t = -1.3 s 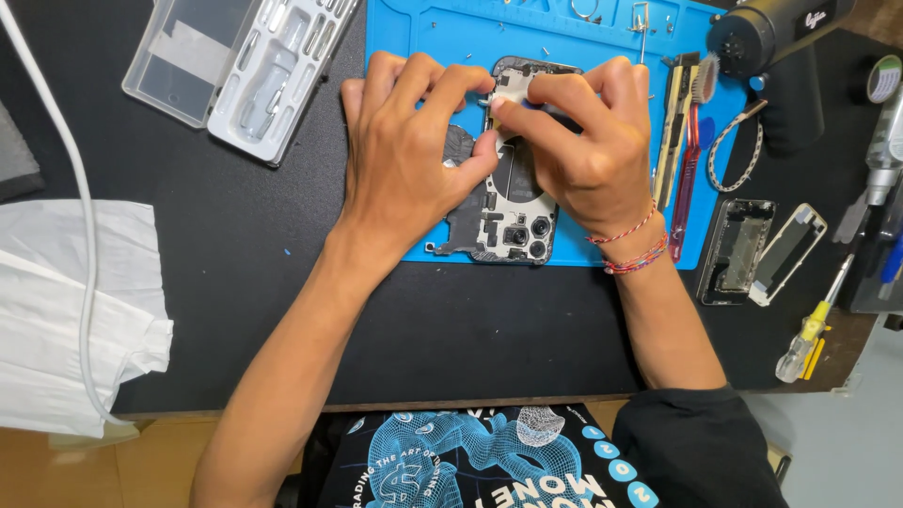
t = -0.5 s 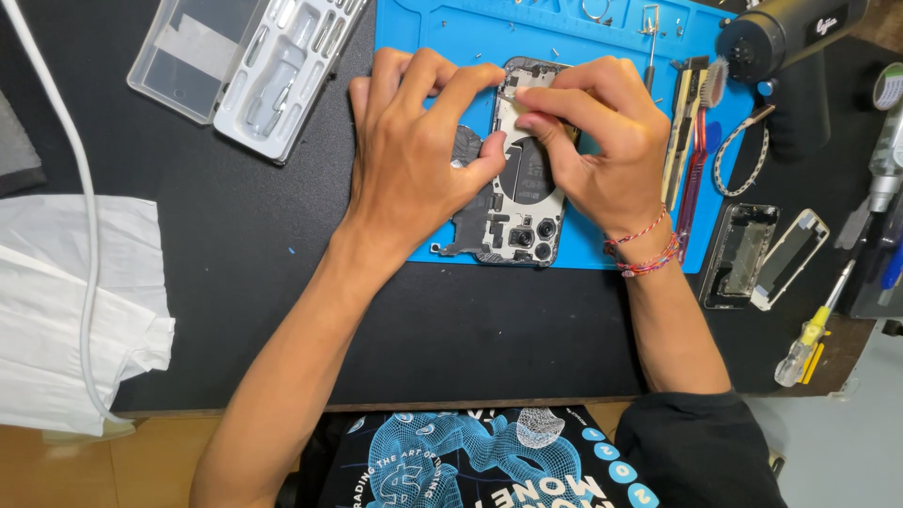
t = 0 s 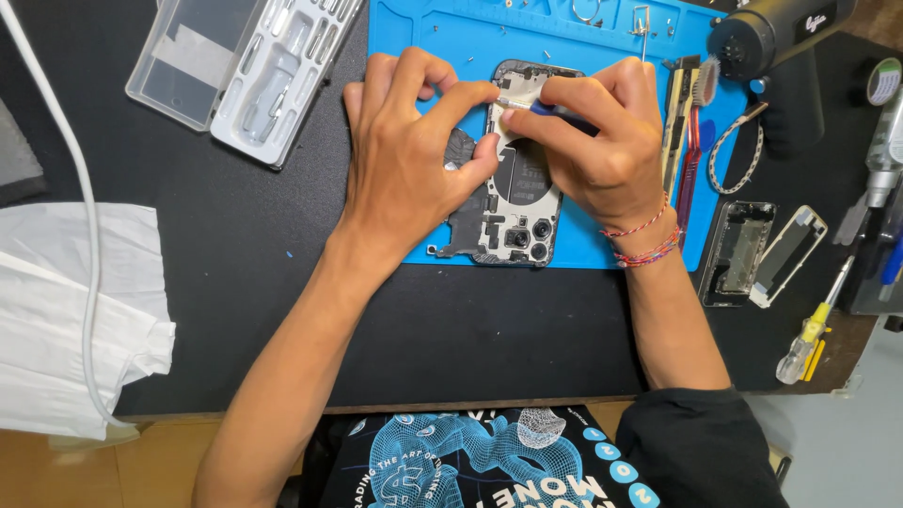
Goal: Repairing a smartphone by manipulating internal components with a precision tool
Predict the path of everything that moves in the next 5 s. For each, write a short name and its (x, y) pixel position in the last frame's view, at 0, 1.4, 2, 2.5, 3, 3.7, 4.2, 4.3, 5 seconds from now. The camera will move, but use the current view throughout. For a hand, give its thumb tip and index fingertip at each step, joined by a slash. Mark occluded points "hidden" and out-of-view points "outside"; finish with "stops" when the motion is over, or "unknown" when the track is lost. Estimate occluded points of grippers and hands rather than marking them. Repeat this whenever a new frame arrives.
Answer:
blue-handled metal precision pry tool: (546, 109) (551, 117) (562, 124) (568, 128) (576, 130) (568, 127) (573, 131) (573, 130) (561, 124)
left hand: (486, 133)/(492, 98) (486, 131)/(483, 94) (475, 78)/(479, 102) (477, 56)/(467, 91) (512, 71)/(490, 93) (471, 51)/(468, 91) (499, 66)/(487, 89) (512, 78)/(492, 83) (472, 75)/(461, 75)
right hand: (525, 103)/(506, 116) (515, 106)/(519, 101) (516, 118)/(525, 108) (524, 120)/(533, 114) stops

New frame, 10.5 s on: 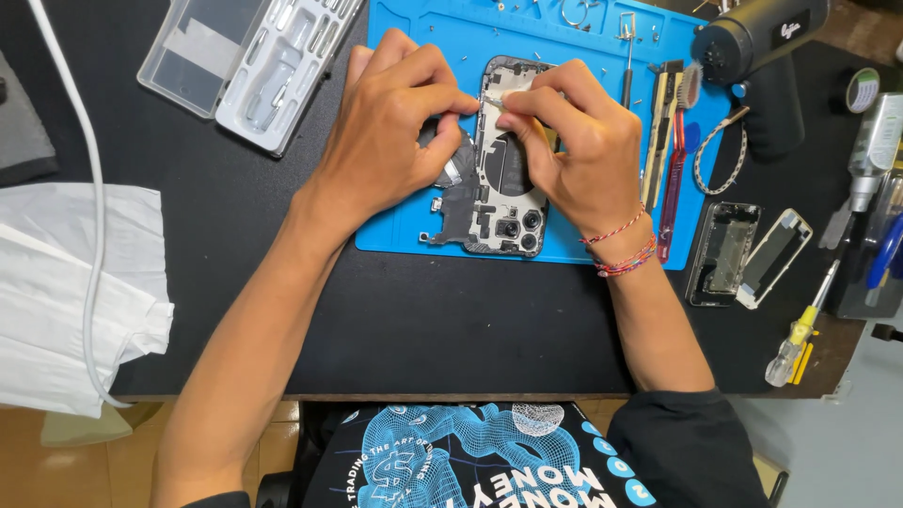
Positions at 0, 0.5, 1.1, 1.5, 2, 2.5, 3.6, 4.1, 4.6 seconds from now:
left hand: (452, 106)/(473, 117) (452, 110)/(472, 117) (452, 110)/(465, 123) (451, 114)/(467, 122) (451, 114)/(464, 126) (449, 115)/(465, 123) (449, 117)/(458, 126) (450, 116)/(465, 125) (450, 118)/(452, 129)
right hand: (504, 104)/(511, 107) (502, 108)/(510, 114) (495, 105)/(507, 110) (524, 84)/(517, 118) (495, 108)/(510, 113) (515, 92)/(514, 116) (502, 98)/(505, 117) (492, 109)/(508, 117) (498, 112)/(500, 111)

